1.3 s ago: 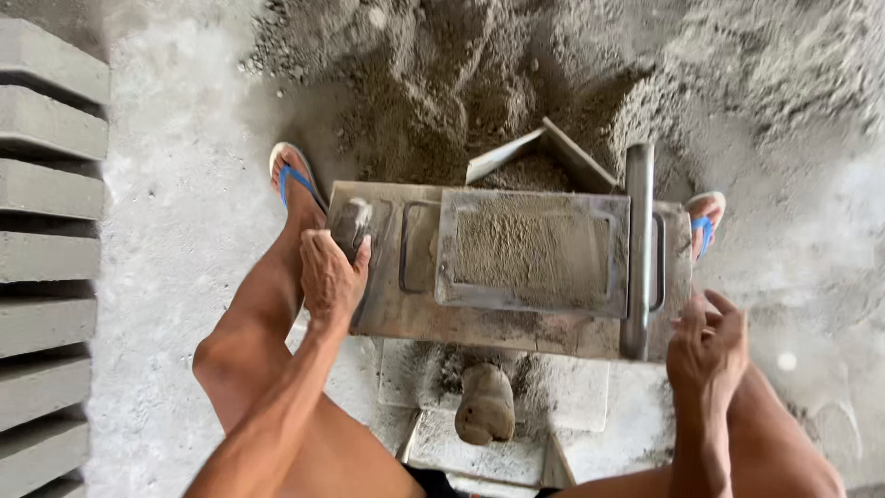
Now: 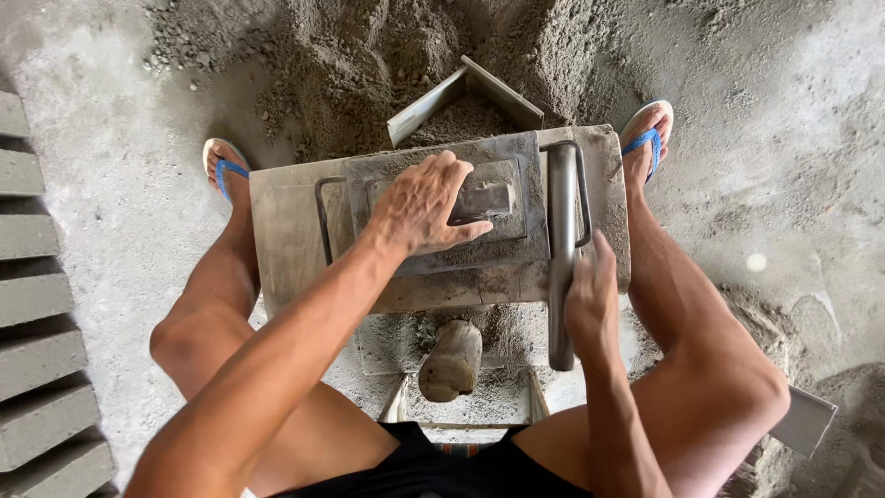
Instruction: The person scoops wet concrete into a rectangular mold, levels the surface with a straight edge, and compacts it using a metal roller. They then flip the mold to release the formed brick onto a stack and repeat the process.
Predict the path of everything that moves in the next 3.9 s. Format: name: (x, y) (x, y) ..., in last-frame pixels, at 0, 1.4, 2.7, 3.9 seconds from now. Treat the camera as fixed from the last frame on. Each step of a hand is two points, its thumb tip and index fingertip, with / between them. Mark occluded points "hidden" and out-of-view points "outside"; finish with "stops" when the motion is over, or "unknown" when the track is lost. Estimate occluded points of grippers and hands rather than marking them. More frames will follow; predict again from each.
metal press lid with block handle: (454, 202) (428, 220) (434, 228) (450, 215)
steel pipe: (561, 256) (455, 242) (463, 247) (597, 216)
left hand: (489, 232)/(465, 180) (425, 268)/(399, 191) (427, 266)/(398, 189) (328, 188)/(342, 205)
right hand: (593, 262)/(602, 237) (442, 251)/(451, 250) (434, 249)/(458, 264) (557, 153)/(555, 161)

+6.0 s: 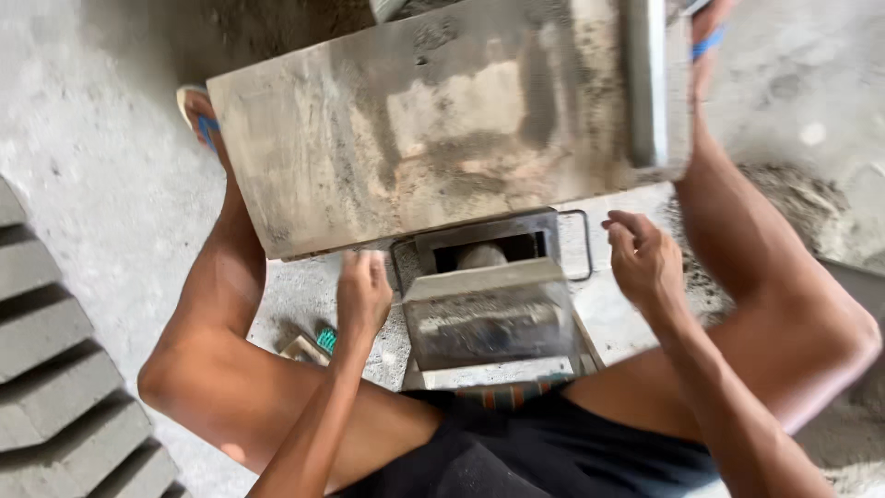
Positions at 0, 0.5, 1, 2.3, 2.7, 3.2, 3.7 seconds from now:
metal press lid with block handle: (491, 326) (504, 326) (435, 283) (267, 165) (267, 165) hidden hidden
dark rectangular base plate: hidden hidden hidden (492, 268) (414, 187) hidden hidden
gray concrete brick: (487, 293) (487, 293) (487, 293) (501, 295) (472, 233) hidden hidden
left hand: (377, 263)/(386, 266) (530, 371)/(514, 309) (465, 315)/(428, 263) (388, 268)/(437, 271) (269, 227)/(345, 210) unknown
right hand: (616, 235)/(608, 222) (584, 384)/(576, 343) (501, 320)/(489, 276) (582, 252)/(548, 256) (531, 158)/(522, 182) unknown

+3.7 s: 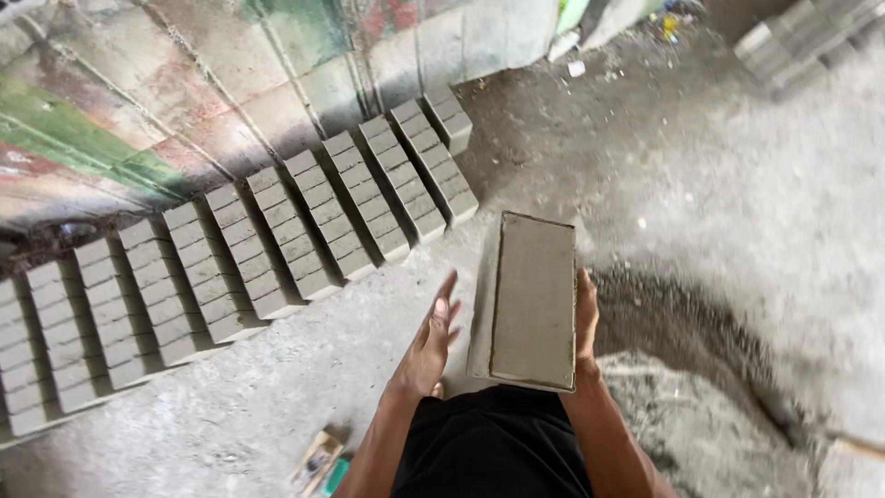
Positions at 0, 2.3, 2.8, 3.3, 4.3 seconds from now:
dark rectangular base plate: (526, 302) (483, 161) (500, 173) (518, 153) (356, 484)
gray concrete brick: (532, 302) (474, 147) (480, 151) (449, 120) hidden
left hand: (441, 308)/(455, 277) (457, 162)/(451, 160) (478, 181)/(476, 181) (490, 160)/(492, 159) outside
right hand: (590, 277)/(551, 278) (481, 141)/(471, 154) (506, 159)/(501, 169) (523, 134)/(520, 143) (304, 478)/(308, 469)

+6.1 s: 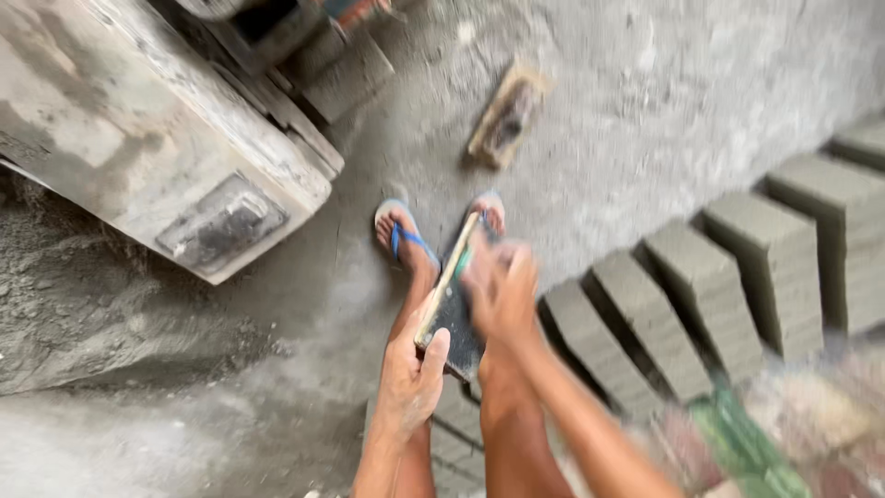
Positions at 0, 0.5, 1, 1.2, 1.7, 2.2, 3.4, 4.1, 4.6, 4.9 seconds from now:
dark rectangular base plate: (454, 302) (441, 292) (453, 368) (455, 316) (446, 323) (466, 342) outside outside (36, 115) (34, 115)
green scrub brush: (469, 263) (516, 286) (467, 241) (434, 332) (460, 294) (545, 246) (569, 173) stops
left hand: (444, 339)/(445, 300) (406, 374)/(410, 343) (412, 382)/(436, 357) (415, 368)/(428, 357) (426, 365)/(434, 350) (428, 369)/(432, 350) outside (28, 157)/(97, 187) (72, 144)/(113, 182) (81, 201)/(99, 211)
right hand: (475, 281)/(482, 245) (539, 270)/(512, 262) (461, 298)/(439, 241) (432, 341)/(441, 319) (470, 308)/(475, 286) (539, 254)/(546, 256) unknown

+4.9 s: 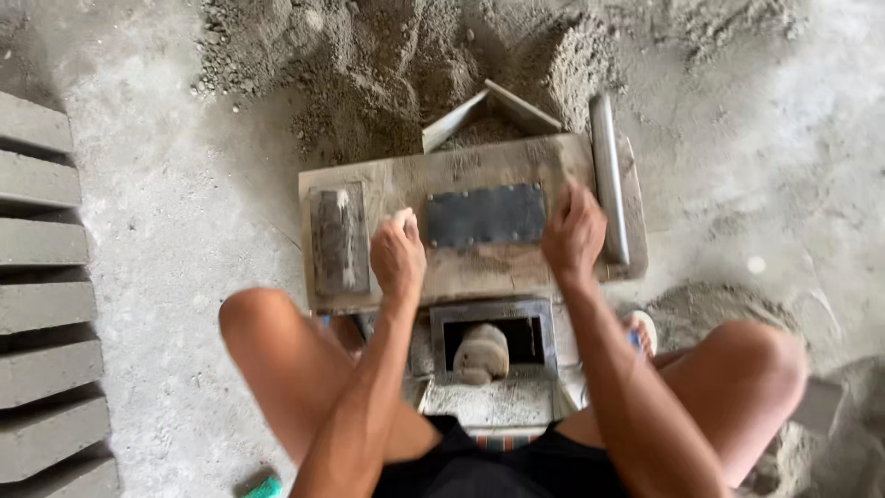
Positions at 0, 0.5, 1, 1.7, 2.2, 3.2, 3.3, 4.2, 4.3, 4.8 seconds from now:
rectangular metal mold with handles: (492, 342) (492, 342) (497, 363) (490, 260) (491, 216) stops
flat metal scraper: (454, 122) (454, 122) (454, 122) (454, 122) (454, 122) (408, 131) (413, 127) (415, 38) (419, 50) (450, 71)
flat metal scraper: (523, 109) (523, 109) (523, 109) (523, 109) (523, 109) (508, 115) (502, 117) (543, 27) (546, 30) (547, 55)
left hand: (419, 225)/(408, 220) (423, 320)/(430, 318) (417, 344)/(416, 363) (361, 236)/(380, 258) (376, 164)/(380, 180) (396, 143)/(396, 149) (406, 140)/(407, 148) (414, 89)/(411, 75) (416, 104)/(414, 91) (429, 112)/(427, 109)
right hand: (561, 196)/(562, 196) (570, 334)/(571, 337) (580, 341)/(581, 344) (612, 211)/(592, 223) (595, 156)/(588, 169) (513, 113)/(523, 132) (511, 118)/(510, 136) (547, 44)/(536, 78) (551, 45)/(538, 87) (561, 75)/(554, 109)

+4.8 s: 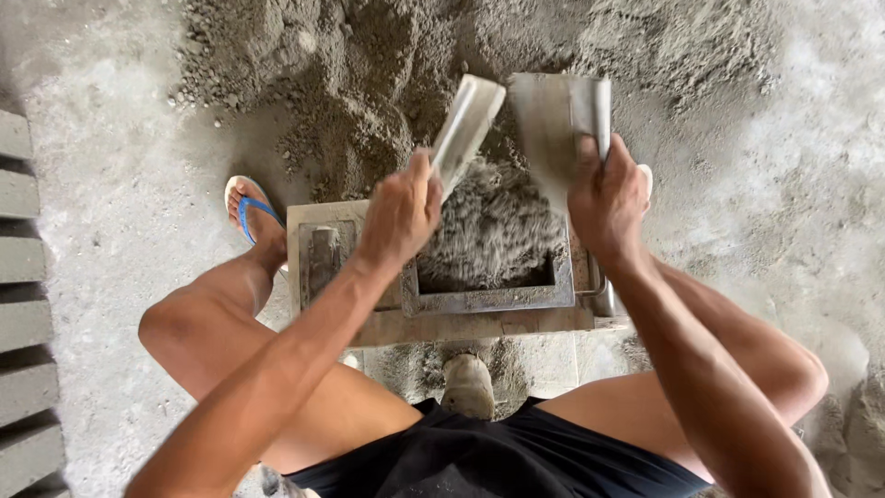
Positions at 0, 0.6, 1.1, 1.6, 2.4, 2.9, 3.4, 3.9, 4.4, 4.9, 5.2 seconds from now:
flat metal scraper: (460, 138) (507, 212) (406, 117) (376, 178) (433, 224) (494, 223) (437, 232) (501, 239) (363, 231) (474, 137) (460, 131)
flat metal scraper: (561, 136) (505, 292) (486, 168) (444, 184) (560, 221) (500, 285) (529, 217) (498, 279) (614, 219) (509, 128) (523, 121)
left hand: (437, 180)/(434, 175) (464, 229)/(477, 217) (401, 146)/(393, 140) (377, 208)/(363, 200) (441, 281)/(429, 254) (447, 250)/(465, 238) (446, 290)/(431, 262) (462, 259)/(484, 249) (357, 264)/(349, 251) (453, 165)/(458, 158) (400, 144)/(392, 165)
right hand: (577, 161)/(566, 190) (554, 282)/(545, 283) (502, 171)/(515, 179) (481, 180)/(469, 176) (574, 266)/(558, 239) (562, 280)/(542, 268) (570, 266)/(551, 233) (554, 280)/(532, 273) (611, 250)/(611, 268) (529, 146)/(532, 139) (581, 130)/(583, 150)

